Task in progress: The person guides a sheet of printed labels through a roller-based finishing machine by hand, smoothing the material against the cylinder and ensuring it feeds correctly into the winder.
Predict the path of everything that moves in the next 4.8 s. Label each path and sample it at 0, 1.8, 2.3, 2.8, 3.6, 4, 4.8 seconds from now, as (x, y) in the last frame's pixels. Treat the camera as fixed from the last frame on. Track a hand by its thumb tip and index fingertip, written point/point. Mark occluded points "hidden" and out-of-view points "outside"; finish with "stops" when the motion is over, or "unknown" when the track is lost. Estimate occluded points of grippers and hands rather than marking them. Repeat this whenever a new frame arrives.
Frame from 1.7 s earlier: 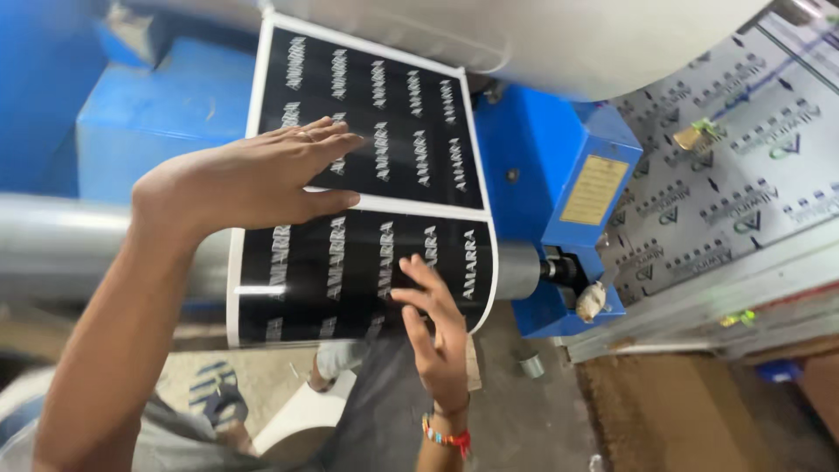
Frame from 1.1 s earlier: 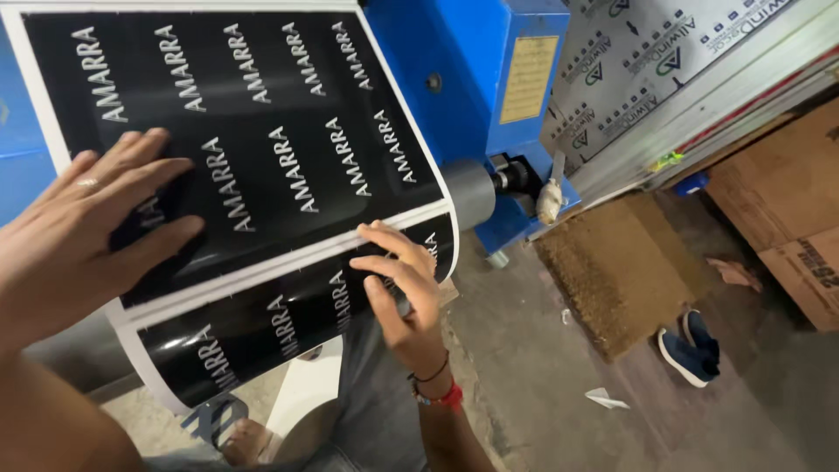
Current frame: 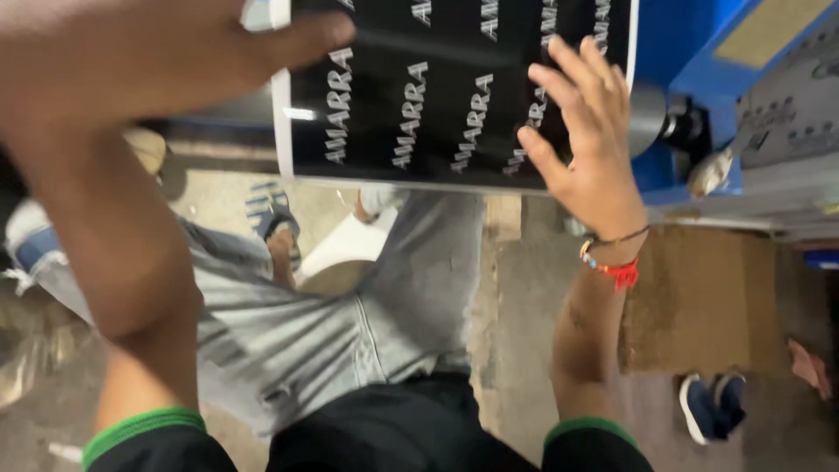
black AMARRA printed label sheet roll: (446, 85) (440, 80) (436, 92) (432, 57) (417, 14) (413, 16) (426, 2)
left hand: (319, 46)/(285, 14) (392, 100)/(368, 15) unknown
right hand: (521, 133)/(536, 70) (470, 112)/(480, 16) (544, 27)/outside (480, 100)/(478, 18) (477, 149)/(471, 72) (552, 95)/(563, 25) (575, 65)/outside

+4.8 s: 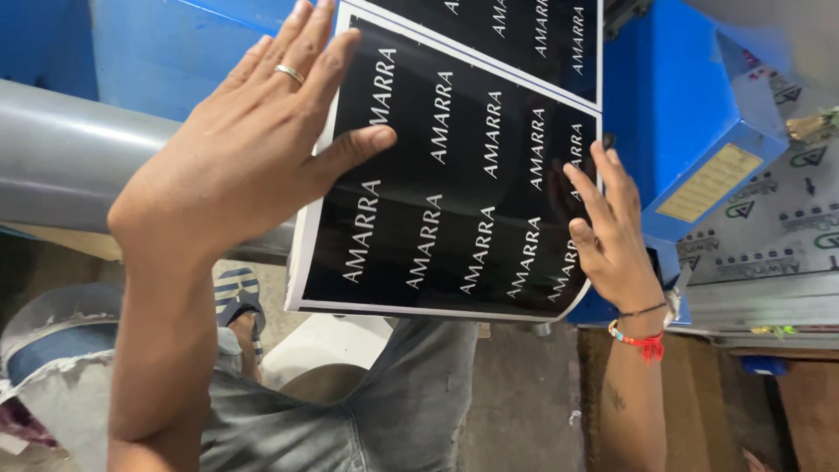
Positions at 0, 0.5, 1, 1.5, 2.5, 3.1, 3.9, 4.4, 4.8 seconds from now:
black AMARRA printed label sheet roll: (456, 177) (443, 177) (442, 183) (474, 212) (477, 219) (467, 173) (492, 165) (481, 159) (488, 153)
left hand: (383, 139)/(340, 26) (401, 177)/(374, 77) (375, 156)/(328, 49) (406, 196)/(356, 111) (381, 322)/(349, 260) (353, 343)/(324, 303) (481, 237)/(490, 172) (482, 319)/(490, 249) (443, 273)/(422, 173)
right hand: (565, 217)/(563, 165) (494, 228)/(488, 164) (560, 189)/(555, 144) (570, 230)/(574, 194) (531, 303)/(543, 281) (556, 356)/(555, 331) (531, 271)/(535, 220) (586, 262)/(597, 214) (556, 273)/(557, 220)

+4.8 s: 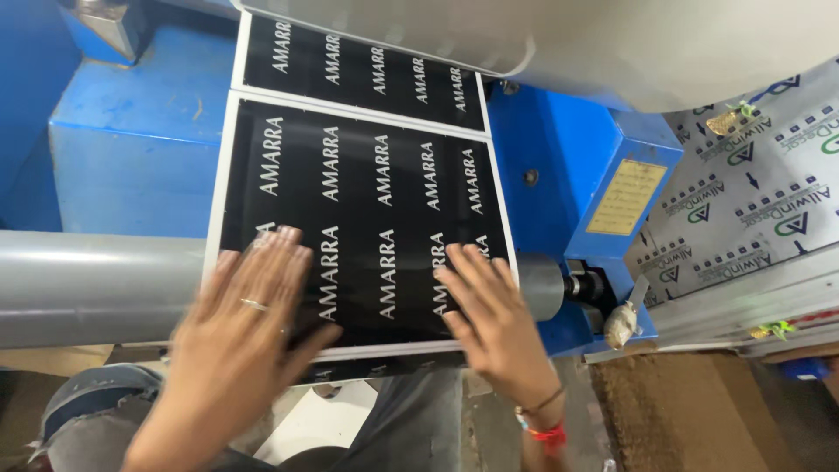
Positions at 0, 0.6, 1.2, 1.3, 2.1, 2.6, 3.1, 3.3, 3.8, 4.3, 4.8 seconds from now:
black AMARRA printed label sheet roll: (361, 223) (363, 221) (368, 226) (370, 229) (363, 234) (364, 233) (367, 258) (378, 244) (375, 244) (381, 270) (374, 246)
left hand: (329, 328)/(297, 248) (304, 319)/(281, 242) (336, 281)/(313, 203) (312, 259)/(280, 187) (320, 285)/(291, 219) (303, 332)/(290, 281) (290, 404)/(287, 368) (307, 413)/(301, 376) (305, 444)/(293, 404) (329, 295)/(323, 249) (340, 279)/(332, 223)
right hand: (450, 314)/(441, 268) (427, 316)/(412, 275) (416, 295)/(400, 250) (432, 285)/(419, 240) (463, 275)/(451, 238) (475, 315)/(467, 286) (478, 375)/(466, 353) (482, 383)/(467, 364) (515, 381)/(502, 364) (510, 347)/(496, 335) (489, 351)/(477, 339)

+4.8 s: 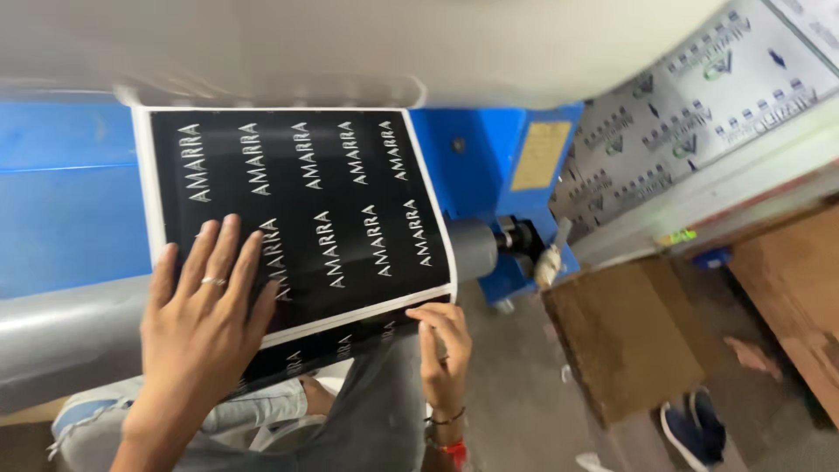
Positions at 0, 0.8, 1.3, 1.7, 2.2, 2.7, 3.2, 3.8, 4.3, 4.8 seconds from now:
black AMARRA printed label sheet roll: (302, 249) (294, 236) (308, 256) (292, 246) (295, 275) (277, 263) (267, 249) (274, 239) (281, 249) (289, 248)
left hand: (273, 287)/(254, 237) (251, 344)/(256, 317) (269, 387)/(273, 365) (228, 322)/(225, 295) (267, 285)/(234, 236) (262, 333)/(229, 286) (211, 353)/(156, 294) (196, 228)/(147, 178) (209, 286)/(159, 237) (231, 349)/(178, 299)
right hand: (427, 321)/(414, 312) (428, 300)/(412, 294) (449, 271)/(434, 264) (432, 317)/(418, 310) (433, 331)/(417, 322) (363, 280)/(346, 262) (345, 196)/(335, 162) (355, 242)/(349, 201) (383, 279)/(375, 250) (398, 322)/(394, 299)

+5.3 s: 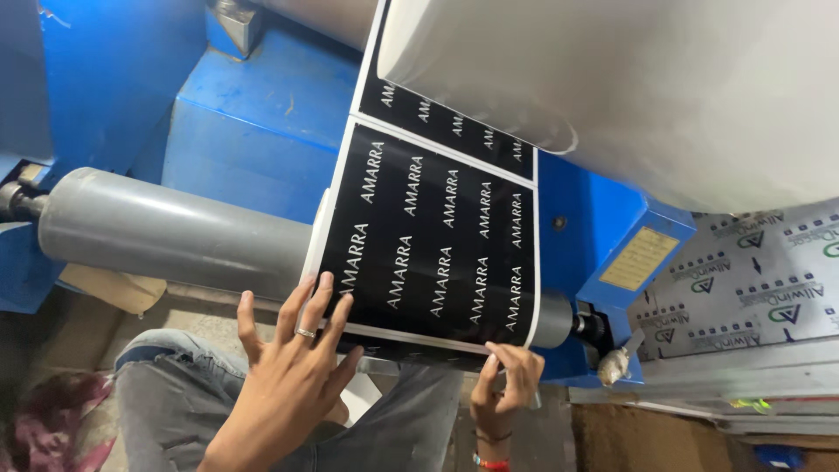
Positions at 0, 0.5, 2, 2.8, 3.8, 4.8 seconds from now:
left hand: (359, 350)/(345, 293) (410, 182)/(395, 133) (374, 311)/(372, 284) (397, 359)/(399, 316) (400, 254)/(384, 208) (395, 258)/(398, 202)
right hand: (494, 353)/(490, 344) (483, 234)/(499, 194) (500, 327)/(495, 319) (494, 297)/(504, 273) (500, 280)/(507, 251) (519, 268)/(511, 238)

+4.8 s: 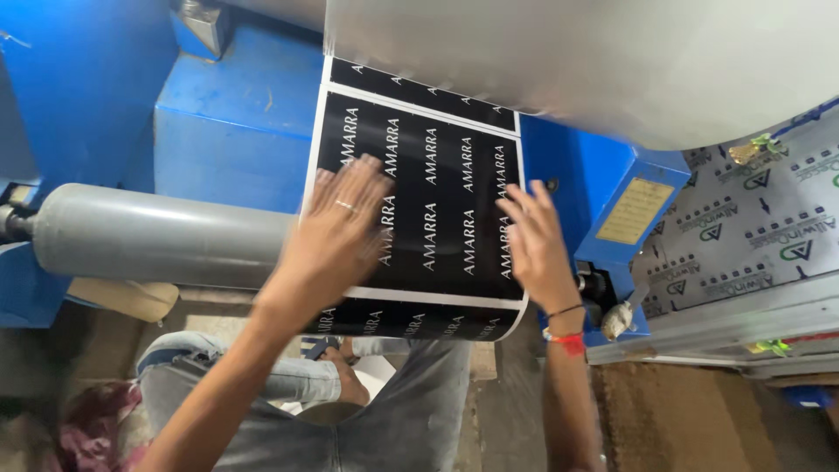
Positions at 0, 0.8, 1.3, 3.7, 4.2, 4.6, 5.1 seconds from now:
black AMARRA printed label sheet roll: (417, 216) (423, 212) (435, 236) (459, 214) (393, 256) (340, 258) (355, 226)
left hand: (382, 234)/(378, 178) (392, 256)/(396, 211) (330, 244)/(327, 185) unknown
right hand: (510, 232)/(498, 204) (480, 262)/(459, 241) (546, 265)/(534, 243) (416, 307)/(411, 267) (450, 273)/(453, 236) (408, 279)/(408, 251) (411, 316)/(433, 274)

